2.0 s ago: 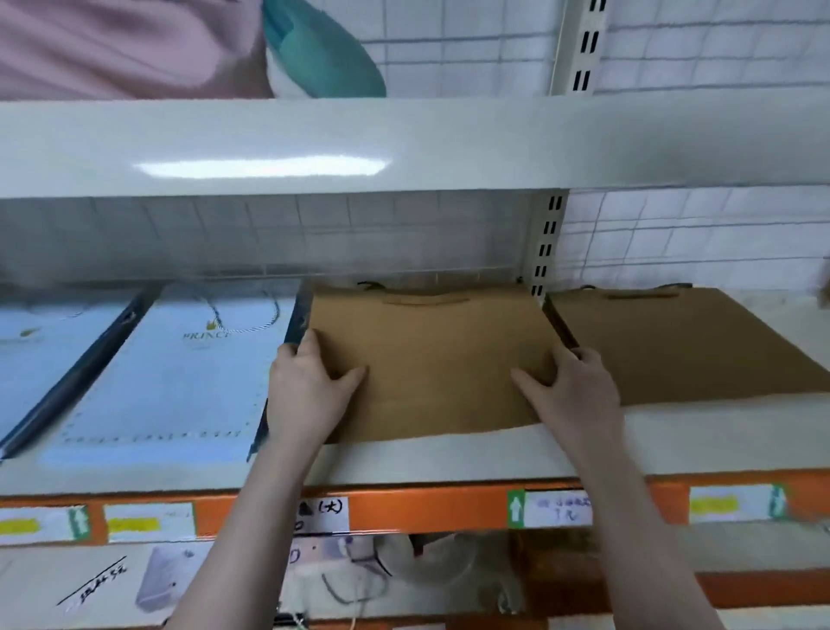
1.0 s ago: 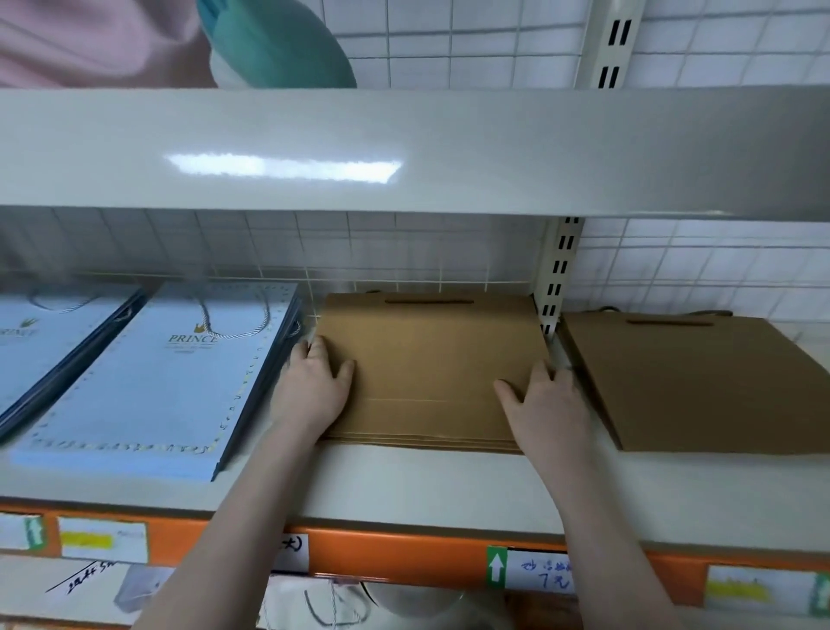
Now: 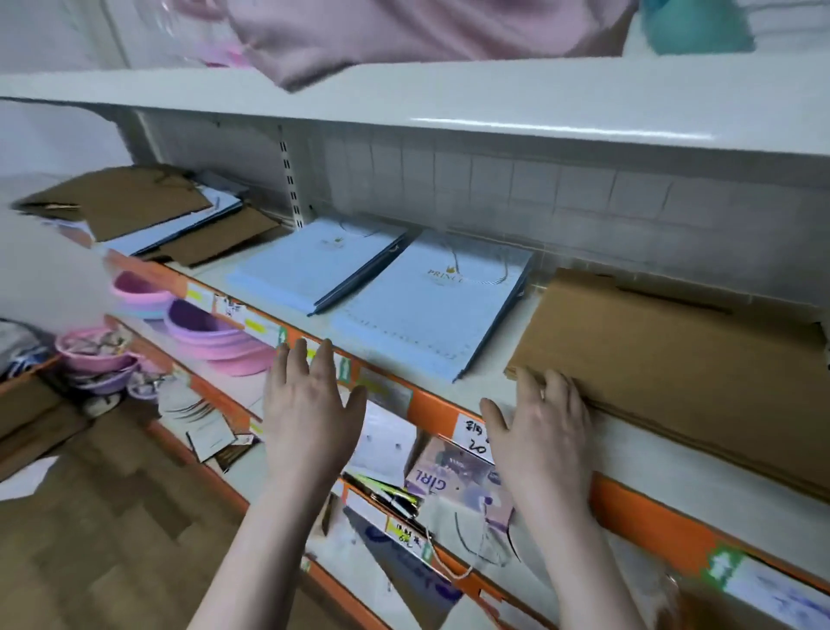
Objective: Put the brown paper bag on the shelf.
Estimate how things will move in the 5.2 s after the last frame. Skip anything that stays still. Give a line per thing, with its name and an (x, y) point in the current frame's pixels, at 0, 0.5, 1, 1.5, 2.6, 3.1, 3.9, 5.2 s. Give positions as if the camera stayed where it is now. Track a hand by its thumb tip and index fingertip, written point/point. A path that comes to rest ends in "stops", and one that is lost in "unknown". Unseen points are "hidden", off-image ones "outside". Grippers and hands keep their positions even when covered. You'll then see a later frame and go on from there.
brown paper bag with loose cord handle: (136, 199) (136, 199) (136, 199) (136, 199) (134, 195) (121, 189) (88, 204) (312, 323)
left hand: (356, 384)/(318, 341) (70, 379)/(37, 340) (35, 301)/(7, 275) (77, 203)/(64, 188) (111, 173)/(109, 167) (97, 169)/(99, 167) (80, 189)/(78, 165) (305, 293)/(303, 247)
right hand: (489, 407)/(525, 377) (199, 351)/(243, 325) (136, 278)/(169, 258) (134, 224)/(163, 215) (151, 208)/(187, 201) (148, 194)/(177, 197) (112, 212)/(141, 212) (361, 362)/(411, 371)

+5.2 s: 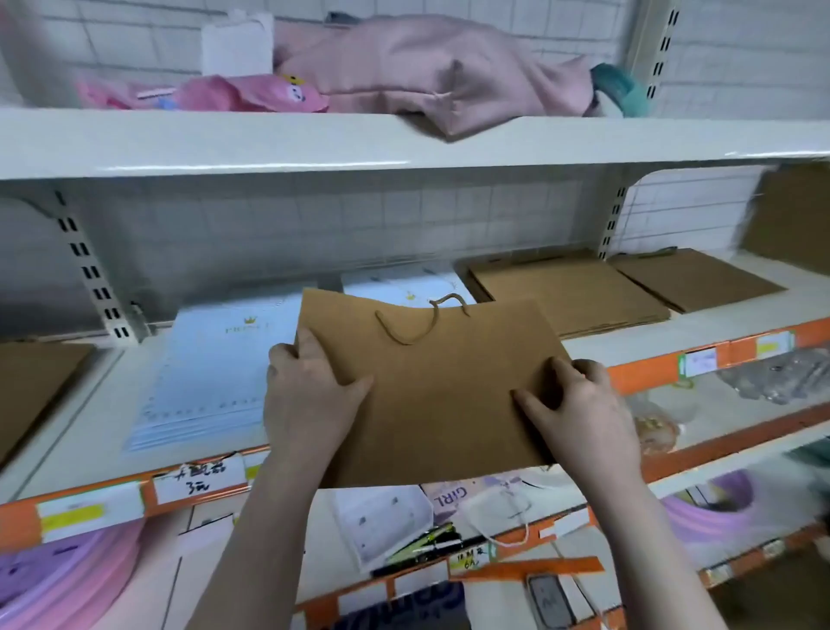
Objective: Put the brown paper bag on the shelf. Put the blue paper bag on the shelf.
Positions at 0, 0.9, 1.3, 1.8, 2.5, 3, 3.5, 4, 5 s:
brown paper bag with loose cord handle: (434, 387) (726, 294) (715, 279) (691, 277) (698, 274) stops
left hand: (371, 372)/(305, 330) (698, 288)/(643, 266) (693, 279)/(650, 260) (662, 274)/(623, 267) (667, 270)/(642, 269) (643, 321)/(605, 298) (393, 544)/(282, 549) outside outside
right hand: (516, 385)/(548, 366) (771, 290)/(767, 276) (759, 271)/(757, 259) (729, 272)/(729, 272) (723, 270)/(723, 263) (666, 303)/(653, 280) (452, 427)/(434, 377) outside outside

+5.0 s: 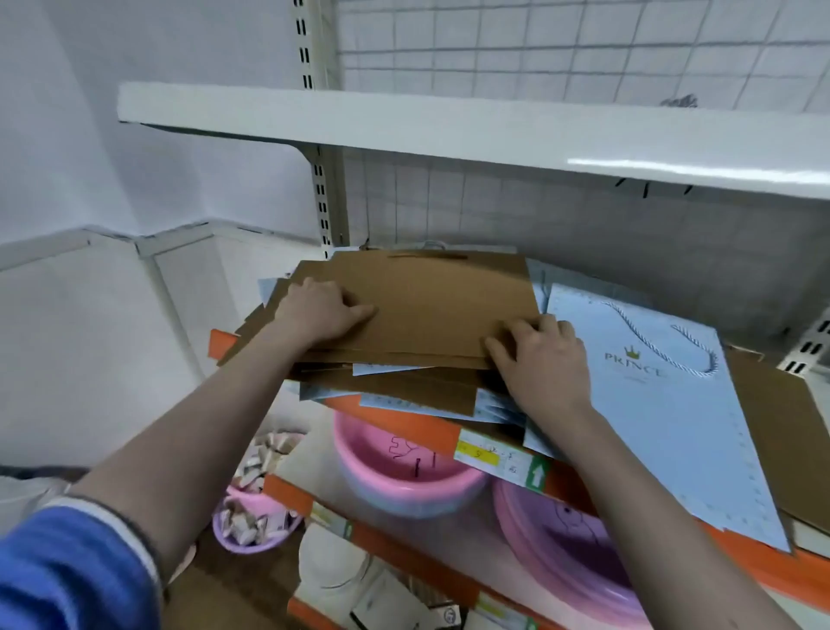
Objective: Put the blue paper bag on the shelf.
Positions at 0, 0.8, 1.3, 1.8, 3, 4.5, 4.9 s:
brown paper bag: (415, 307) (424, 312) (450, 321) (583, 373) outside outside outside
left hand: (377, 305)/(351, 311) (353, 283)/(326, 279) (361, 314)/(351, 321) (600, 397)/(520, 384) outside outside outside
right hand: (490, 334)/(510, 328) (501, 305)/(553, 306) (555, 298)/(592, 309) outside unknown

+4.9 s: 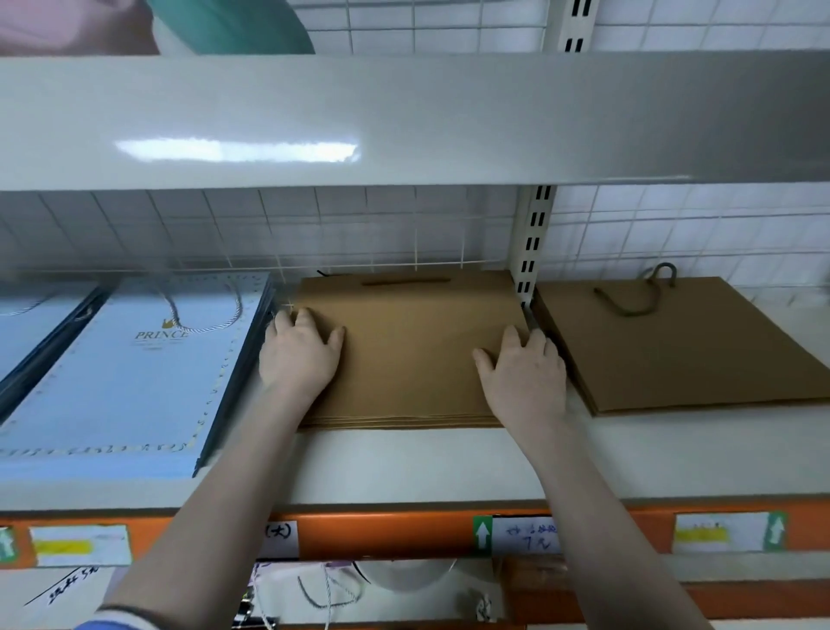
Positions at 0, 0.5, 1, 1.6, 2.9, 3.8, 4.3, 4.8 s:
brown paper bag: (412, 348) (400, 337) stops
left hand: (339, 324)/(301, 308) (234, 416)/(180, 413) outside outside outside outside outside outside
right hand: (478, 345)/(514, 326) (365, 413)/(393, 388) outside outside outside outside outside outside

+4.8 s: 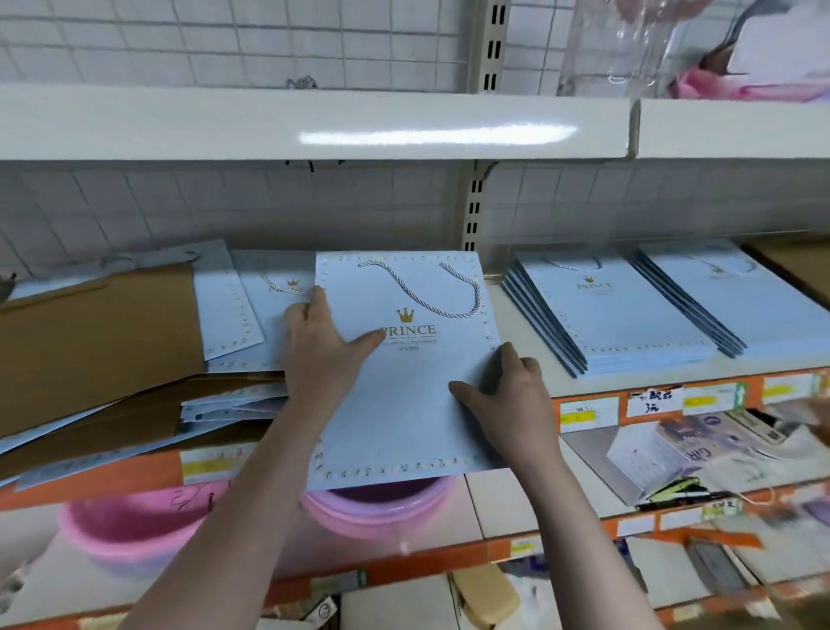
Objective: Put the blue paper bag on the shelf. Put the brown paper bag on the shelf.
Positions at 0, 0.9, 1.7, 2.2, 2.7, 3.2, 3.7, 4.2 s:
light blue PRINCE paper bag: (405, 364) (676, 344) (627, 309) (584, 310) (579, 310) (579, 297) stops
left hand: (384, 326)/(322, 281) (676, 319)/(644, 314) (625, 284)/(597, 282) (582, 283)/(549, 278) (575, 287)/(547, 290) (567, 328)/(529, 297) (383, 430)/(311, 409) (7, 503)/outside
right hand: (453, 382)/(491, 363) (763, 333)/(776, 330) (704, 302)/(711, 301) (655, 299)/(658, 293) (648, 299)/(651, 293) (639, 325)/(637, 312) (494, 400)/(497, 368) (230, 421)/(255, 361)

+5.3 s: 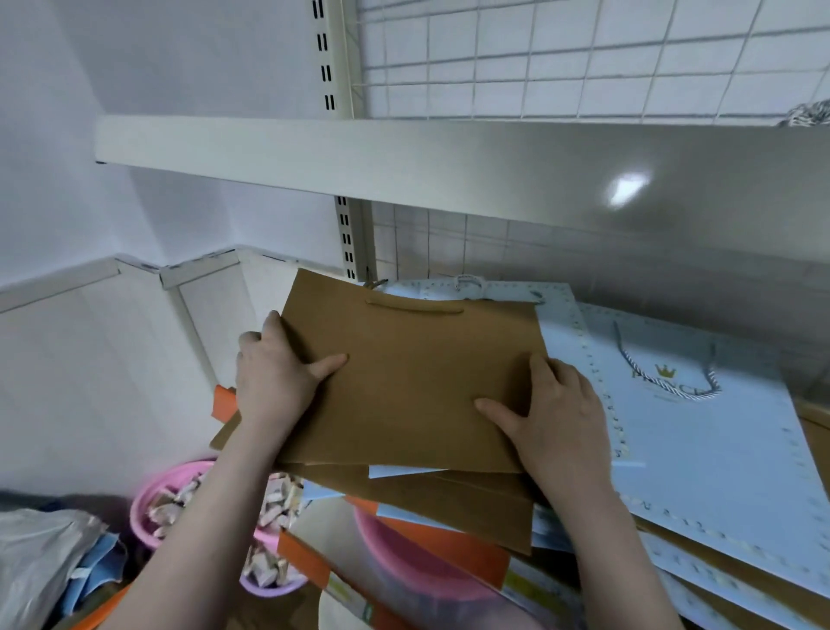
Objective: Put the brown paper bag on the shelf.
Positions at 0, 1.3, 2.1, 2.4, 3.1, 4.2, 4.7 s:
brown paper bag: (409, 383) (413, 596) hidden hidden hidden hidden hidden
left hand: (345, 353)/(281, 324) (295, 587)/(210, 494) unknown
right hand: (474, 388)/(534, 344) outside unknown

